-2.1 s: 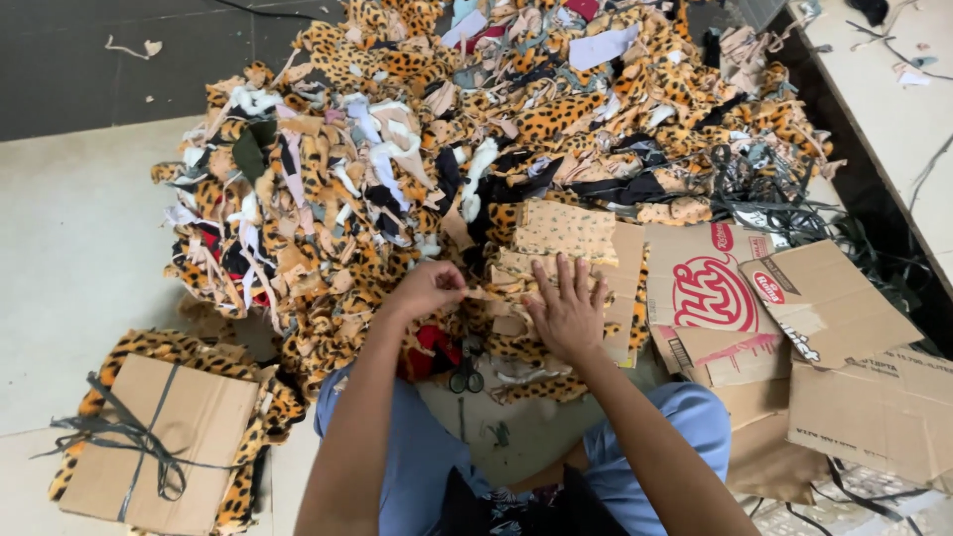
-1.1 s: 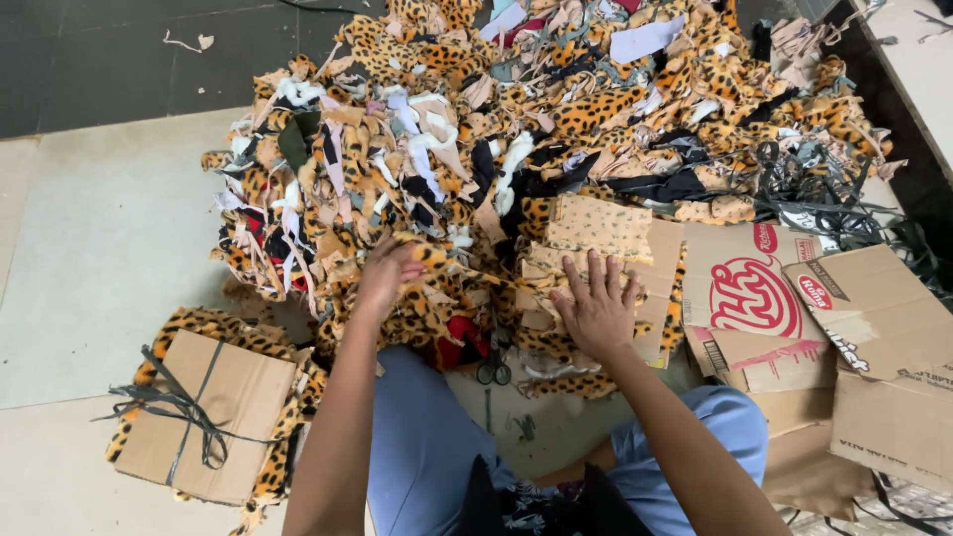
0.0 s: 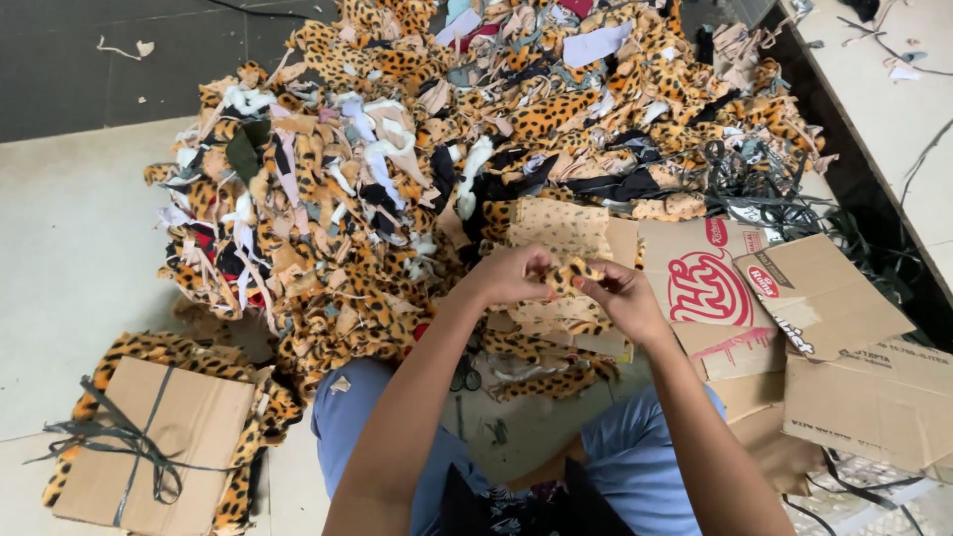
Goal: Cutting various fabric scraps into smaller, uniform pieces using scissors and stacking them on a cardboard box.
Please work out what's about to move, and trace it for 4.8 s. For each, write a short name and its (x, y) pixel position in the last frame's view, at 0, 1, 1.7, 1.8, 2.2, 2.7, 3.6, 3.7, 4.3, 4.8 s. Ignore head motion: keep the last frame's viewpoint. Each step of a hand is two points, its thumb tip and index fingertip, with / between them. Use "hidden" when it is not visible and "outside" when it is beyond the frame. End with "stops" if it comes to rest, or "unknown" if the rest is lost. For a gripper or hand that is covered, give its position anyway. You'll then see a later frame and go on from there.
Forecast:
long leopard-print fabric strip: (566, 277) (559, 298) (558, 298) (559, 299) (557, 300) (544, 305) stops
left hand: (554, 295)/(546, 273) (521, 313)/(512, 292) (505, 302)/(510, 300) (505, 301)/(516, 296) (511, 310)/(514, 299) (514, 312)/(522, 296) (517, 322)/(511, 316) (512, 310)/(511, 312) (514, 308)/(514, 311) (512, 300)/(518, 303)
right hand: (573, 286)/(573, 274) (596, 314)/(601, 304) (601, 315)/(602, 299) (601, 315)/(601, 299) (602, 317)/(602, 301) (554, 332)/(565, 290) (560, 322)/(566, 292) (559, 321)/(567, 291) (549, 328)/(566, 288) (549, 326)/(566, 279)

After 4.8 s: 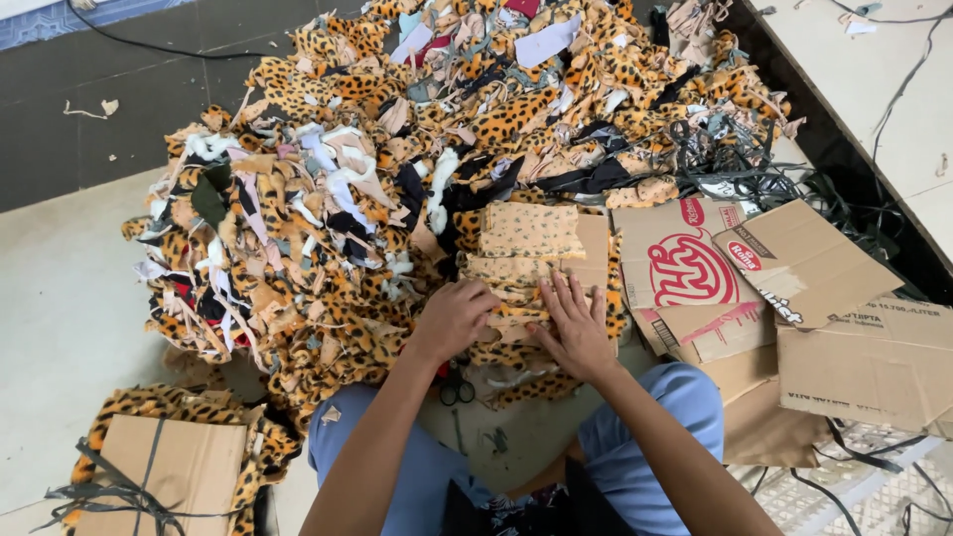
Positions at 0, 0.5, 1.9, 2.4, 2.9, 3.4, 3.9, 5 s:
left hand: (488, 308)/(493, 309) (489, 308)/(496, 307) (488, 297)/(497, 290) (489, 285)/(500, 276) (490, 287)/(495, 275) (489, 285)/(486, 291) (475, 286)/(473, 293) (516, 304)/(517, 292)
right hand: (529, 328)/(540, 279) (531, 326)/(539, 281) (552, 308)/(552, 272) (544, 299)/(552, 259) (541, 299)/(540, 284) (543, 297)/(538, 283) (543, 306)/(540, 278) (551, 312)/(554, 275)

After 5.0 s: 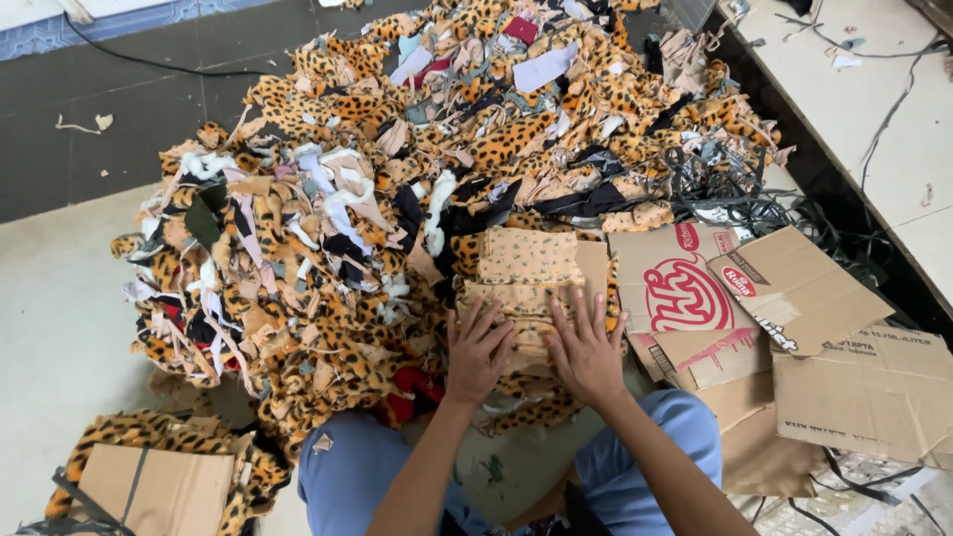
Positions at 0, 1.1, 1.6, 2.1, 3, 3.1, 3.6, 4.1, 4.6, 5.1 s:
black-handled scissors: hidden hidden hidden hidden (449, 414) (445, 414) (439, 425) (401, 364) (439, 367) (393, 377)
small leopard-print fabric scrap: hidden hidden hidden hidden (406, 282) (401, 300) (341, 347) (389, 361) (384, 357) (381, 372)
left hand: (513, 329)/(514, 316) (520, 325)/(514, 327) (522, 321)/(513, 324) (496, 312)/(498, 314) (407, 274)/(401, 276) (401, 291)/(389, 281) (337, 353)/(324, 340) (401, 344)/(404, 378) (380, 349)/(375, 349) (384, 359)/(378, 356)
right hand: (548, 337)/(551, 299) (526, 327)/(534, 288) (525, 326)/(535, 287) (511, 337)/(519, 305) (445, 424)/(452, 382) (437, 428)/(452, 403) (446, 447)/(452, 438) (427, 382)/(440, 364) (440, 378)/(453, 400) (395, 367)/(423, 380)

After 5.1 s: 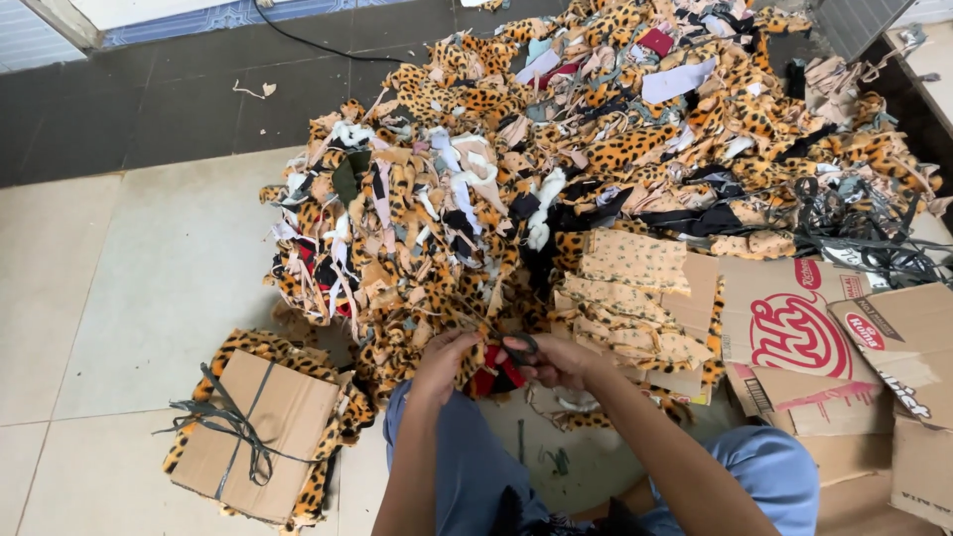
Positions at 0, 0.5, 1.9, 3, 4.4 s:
black-handled scissors: (502, 344) (501, 350) (694, 329) (710, 348) (608, 333)
small leopard-print fabric scrap: (478, 342) (475, 342) (676, 339) (686, 365) (671, 376)
left hand: (486, 330)/(475, 328) (465, 334)/(467, 343) (659, 353)/(657, 355) (661, 367)/(645, 359) (449, 245)/(441, 250)
right hand: (502, 337)/(521, 355) (496, 349)/(498, 365) (659, 339)/(666, 335) (699, 386)/(711, 359) (594, 351)/(598, 328)

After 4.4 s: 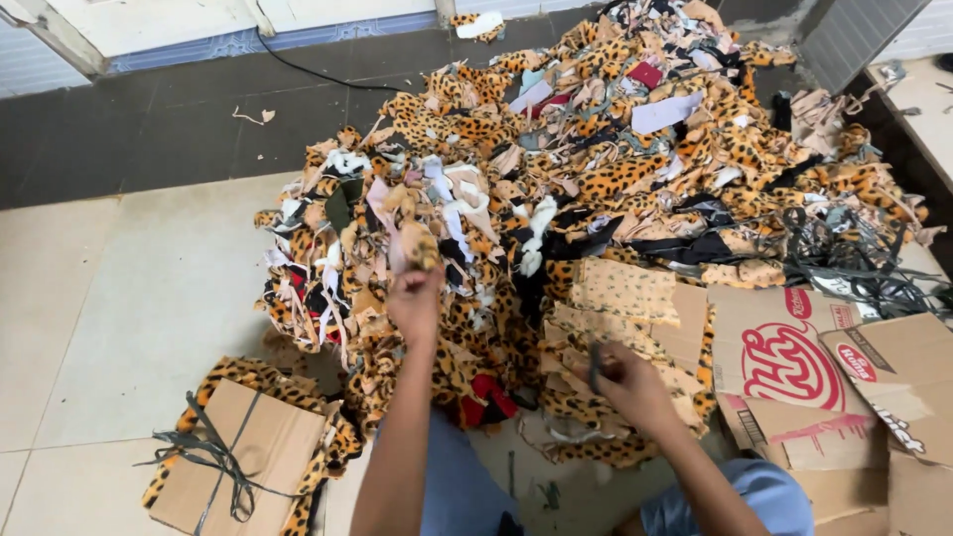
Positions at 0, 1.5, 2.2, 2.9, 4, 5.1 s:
black-handled scissors: (596, 363) (508, 396) (505, 419) (503, 408) stops
rectangular leopard-print fabric piece: hidden (489, 336) (522, 344) (538, 357) (686, 314) (689, 298)
left hand: (439, 272)/(431, 277) (475, 328)/(475, 325) (506, 345)/(511, 319) (542, 370)/(535, 345) (656, 348)/(648, 352) (652, 343)/(650, 343)
right hand: (583, 380)/(587, 356) (507, 394)/(506, 403) (483, 432)/(490, 420) (559, 330)/(556, 337) (690, 299)/(698, 289) (656, 330)/(669, 295)

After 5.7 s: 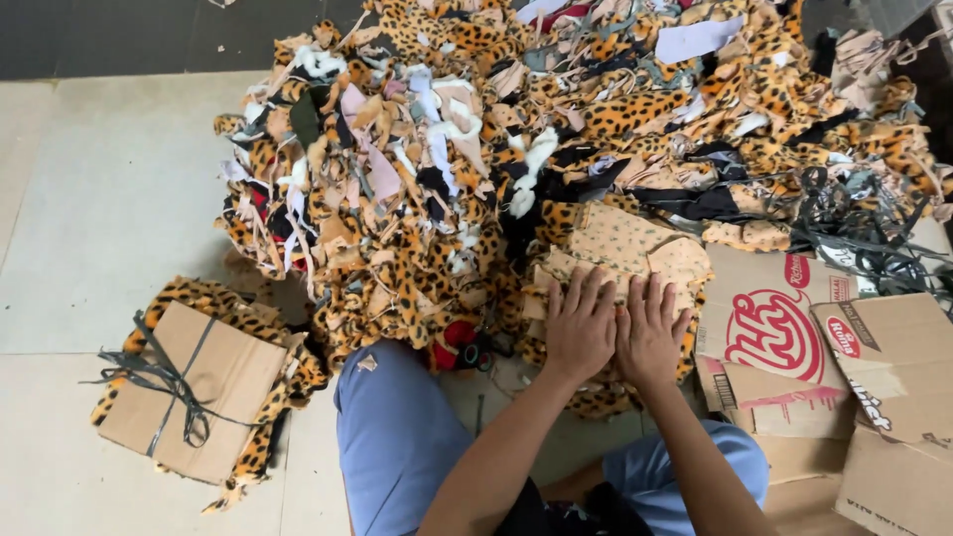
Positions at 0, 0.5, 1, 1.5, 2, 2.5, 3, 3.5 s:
narrow leopard-print fabric scrap: hidden (447, 291) (489, 307) (533, 305) (476, 265) (553, 282) (538, 293) (444, 268)
left hand: (615, 307)/(616, 286) (454, 311)/(454, 311) (488, 300)/(489, 311) (528, 270)/(521, 288) (478, 238)/(451, 255) (547, 276)/(538, 284) (529, 277)/(521, 277) (444, 278)/(439, 267)
right hand: (620, 310)/(634, 278) (568, 320)/(575, 301) (485, 324)/(490, 271) (551, 314)/(542, 329) (488, 353)/(488, 337) (569, 280)/(555, 303) (565, 308)/(558, 286) (530, 393)/(524, 378)

